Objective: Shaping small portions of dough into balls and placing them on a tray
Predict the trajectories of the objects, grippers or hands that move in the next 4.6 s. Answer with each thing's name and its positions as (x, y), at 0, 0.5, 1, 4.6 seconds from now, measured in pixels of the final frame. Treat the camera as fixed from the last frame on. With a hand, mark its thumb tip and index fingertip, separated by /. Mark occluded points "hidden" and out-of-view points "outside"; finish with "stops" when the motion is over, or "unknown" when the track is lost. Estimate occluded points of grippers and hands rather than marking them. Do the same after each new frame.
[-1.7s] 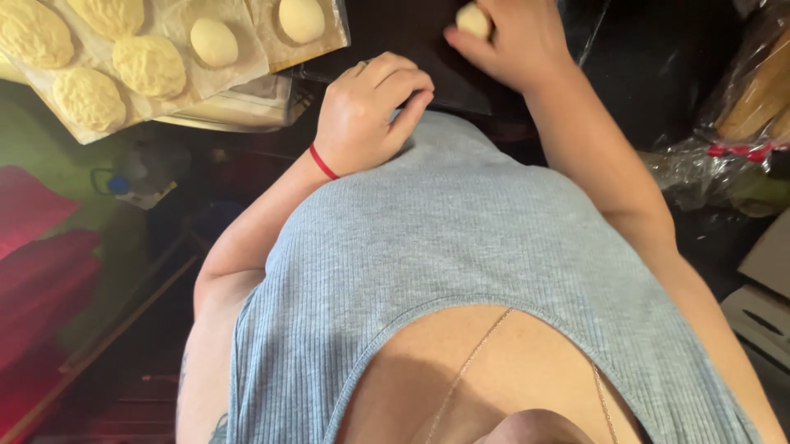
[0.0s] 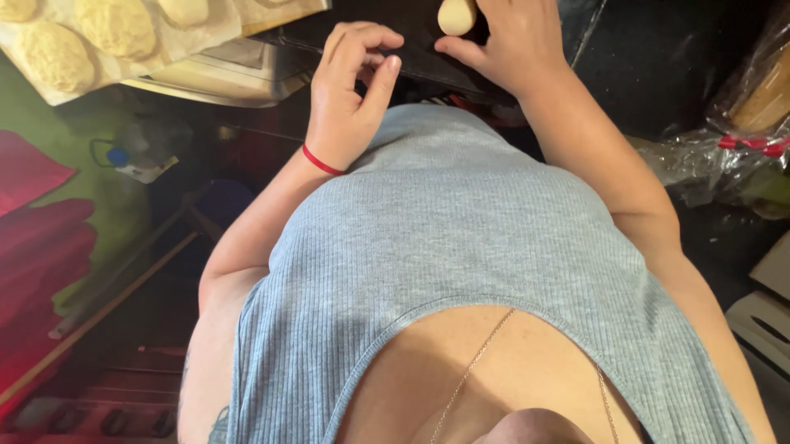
small pale dough ball: hidden (458, 14) (446, 3) hidden
left hand: (393, 58)/(398, 43) (443, 38)/(462, 1) (437, 25)/(436, 2) outside

